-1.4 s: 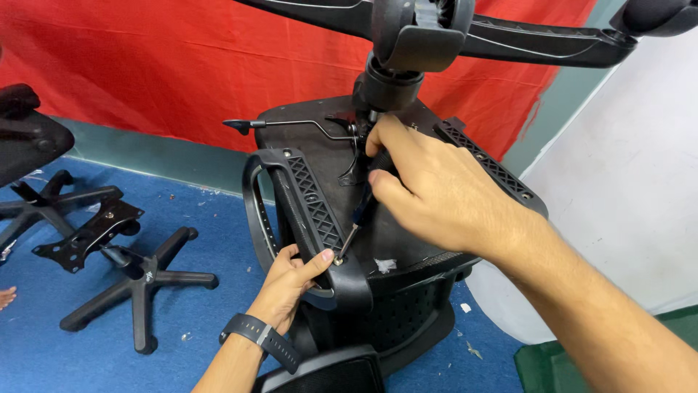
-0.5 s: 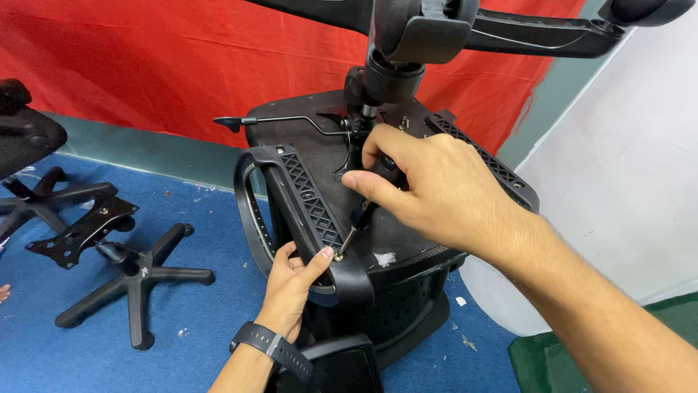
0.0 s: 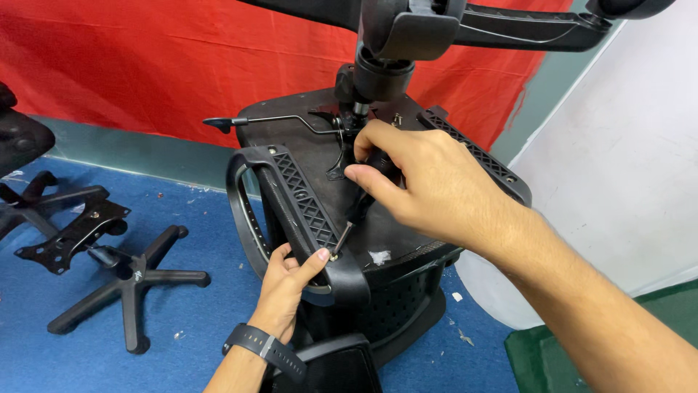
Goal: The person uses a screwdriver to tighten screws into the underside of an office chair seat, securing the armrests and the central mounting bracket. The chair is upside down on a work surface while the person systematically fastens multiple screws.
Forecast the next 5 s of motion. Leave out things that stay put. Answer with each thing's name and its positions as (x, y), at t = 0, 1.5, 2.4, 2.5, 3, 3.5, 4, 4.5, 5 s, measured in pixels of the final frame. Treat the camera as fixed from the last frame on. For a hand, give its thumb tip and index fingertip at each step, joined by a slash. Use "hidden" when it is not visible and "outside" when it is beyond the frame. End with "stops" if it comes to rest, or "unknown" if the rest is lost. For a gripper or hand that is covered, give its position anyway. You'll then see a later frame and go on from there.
black-handled screwdriver: (359, 207) hidden (333, 205) (330, 202) (338, 216) (323, 225) (327, 210) (333, 217) (375, 227)
black office chair with armrests: (371, 227) (386, 193) (367, 229) (367, 228) (368, 240) (368, 243) (364, 247) (358, 242) (357, 199)
left hand: (323, 252)/(295, 247) (274, 227)/(274, 225) (289, 239)/(276, 235) (291, 241)/(272, 238) (294, 245)/(280, 240) (297, 245)/(282, 240) (303, 245)/(287, 239) (316, 249)/(298, 245) (317, 250)/(296, 245)
right hand: (356, 175)/(369, 157) (263, 177)/(288, 159) (305, 174)/(325, 154) (307, 178)/(338, 163) (324, 201)/(357, 186) (296, 203)/(329, 183) (319, 192)/(335, 173) (329, 193)/(334, 171) (369, 212)/(395, 195)

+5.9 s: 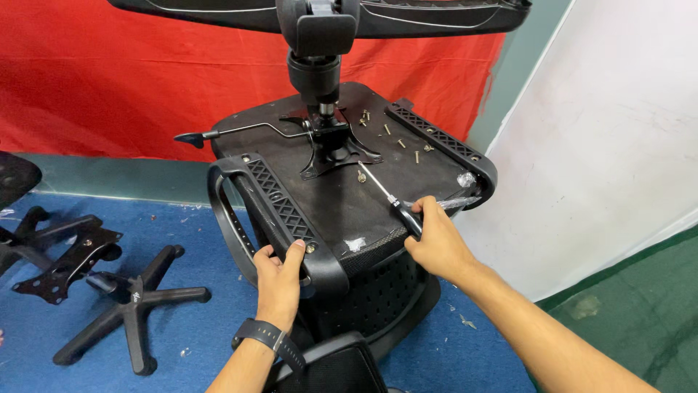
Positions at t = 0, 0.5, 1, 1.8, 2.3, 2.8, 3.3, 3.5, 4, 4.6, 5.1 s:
black-handled screwdriver: (399, 209) (408, 205) (415, 193) (411, 195) (403, 205) (401, 181) (387, 187) stops
wheeled chair base with column and mounting bracket: (325, 74) (325, 74) (325, 74) (325, 74) (325, 74) (325, 74) (325, 74) (325, 74) (325, 74) (349, 85) (348, 88)
left hand: (298, 242)/(277, 245) (311, 242)/(285, 248) (342, 252)/(301, 264) (342, 255)/(315, 270) (295, 248)/(282, 257) (252, 236)/(243, 248) (237, 214)/(236, 223) (261, 207)/(251, 183) (313, 190)/(293, 157) (312, 191)/(304, 167) (296, 172)/(303, 168)
right hand: (411, 238)/(418, 208) (418, 229)/(420, 205) (425, 219)/(424, 196) (427, 221)/(425, 194) (411, 226)/(416, 222) (401, 200)/(407, 206) (380, 207)/(388, 208) (379, 213)/(388, 213) (379, 215)/(390, 215) (379, 214)/(389, 204) (381, 209)/(392, 208)

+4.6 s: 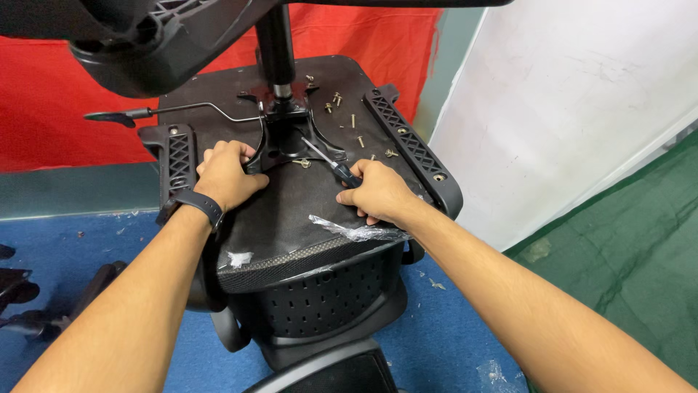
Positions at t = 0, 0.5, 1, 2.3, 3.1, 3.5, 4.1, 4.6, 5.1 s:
black-handled screwdriver: (342, 171) (342, 170) (311, 144) (302, 155) (314, 167) stops
wheeled chair base with column and mounting bracket: (277, 57) (280, 62) (264, 64) (253, 62) (269, 64) (273, 62) (270, 65) (277, 68) (279, 70)
left hand: (265, 183)/(252, 157) (244, 164)/(251, 157) (243, 166)/(249, 158) (242, 165)/(247, 157) (242, 158)/(246, 156) (239, 164)/(247, 163) (237, 172)/(246, 171) (246, 170)/(242, 171) (244, 169)/(243, 171)
right hand: (339, 200)/(349, 187) (340, 195)/(353, 192) (305, 166)/(318, 161) (307, 179)/(317, 166) (322, 187)/(329, 178) (322, 187)/(331, 180) (321, 185)/(331, 171) stops

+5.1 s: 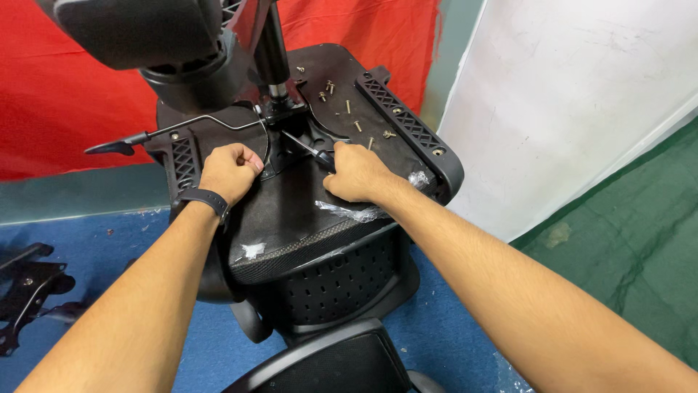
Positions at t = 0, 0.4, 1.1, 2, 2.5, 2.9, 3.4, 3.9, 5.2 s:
black-handled screwdriver: (323, 158) (331, 148) (331, 149) (333, 148) (335, 147) (334, 148) (334, 147) (336, 147) (342, 143)
wheeled chair base with column and mounting bracket: (273, 57) (266, 56) (271, 54) (274, 55) (287, 55) (290, 55) (291, 50) (290, 53) (228, 51)
left hand: (257, 163)/(256, 165) (256, 163)/(255, 165) (259, 165)/(257, 163) (260, 162)/(258, 163) (263, 162)/(260, 160) (262, 163)/(260, 160) (262, 163)/(259, 159) (262, 162)/(259, 157) (241, 189)/(235, 175)
right hand: (333, 179)/(343, 161) (337, 170)/(350, 125) (340, 173)/(347, 137) (333, 170)/(351, 144) (335, 169)/(346, 154) (335, 169)/(348, 150) (338, 172)/(351, 133) (339, 170)/(352, 136) (339, 171)/(339, 169)

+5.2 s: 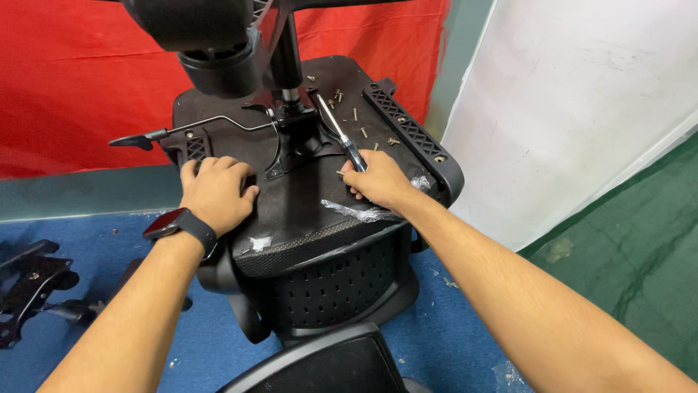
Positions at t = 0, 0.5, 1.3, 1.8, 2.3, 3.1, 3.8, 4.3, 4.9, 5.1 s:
black-handled screwdriver: (351, 151) (355, 152) (346, 158) (328, 164) (333, 161) (325, 149) (314, 146) (314, 148) (322, 151) (329, 156)
black office chair with armrests: (309, 202) (311, 202) (302, 200) (276, 192) (265, 199) stops
brass screw with washer: (340, 172) (344, 172) (339, 182) (335, 184) (329, 186) (319, 177) (312, 179) (310, 178) stops
left hand: (251, 192)/(246, 179) (232, 205)/(238, 176) (285, 216)/(268, 201) (315, 218)/(285, 213) (297, 192)/(290, 191) (297, 175)/(294, 182) (299, 179)/(297, 184) (301, 181)/(298, 185) (313, 183)/(299, 169) (313, 181)/(300, 170)
right hand: (347, 177)/(347, 176) (349, 176)/(350, 175) (346, 182)/(346, 181) (320, 189)/(333, 187) (327, 177)/(332, 184) (318, 164)/(322, 171) (310, 163)/(314, 170) (309, 166)/(315, 172) (323, 166)/(330, 173) (337, 174)/(337, 173)

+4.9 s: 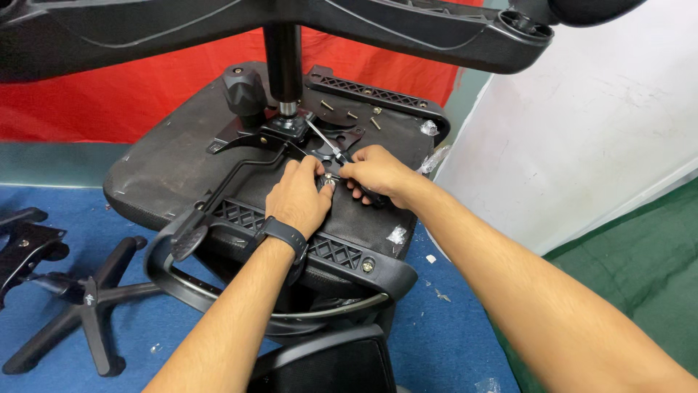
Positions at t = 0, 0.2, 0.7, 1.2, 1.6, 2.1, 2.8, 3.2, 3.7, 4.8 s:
black-handled screwdriver: (342, 158) (350, 164) (362, 119) (337, 112) (333, 108) (328, 109) (325, 122) (324, 122) (320, 139) (321, 148)
left hand: (331, 187)/(318, 173) (331, 186)/(320, 174) (333, 186)/(322, 180) (332, 184)/(322, 183) (332, 184)/(323, 182) stops
right hand: (342, 173)/(348, 180) (356, 182)/(355, 181) (353, 117)/(372, 75) (325, 112)/(333, 58) (323, 108)/(329, 58) (303, 123)/(322, 75) (319, 90)/(316, 63) (314, 89)/(313, 66) (292, 89)/(291, 56) (286, 99)/(317, 84)

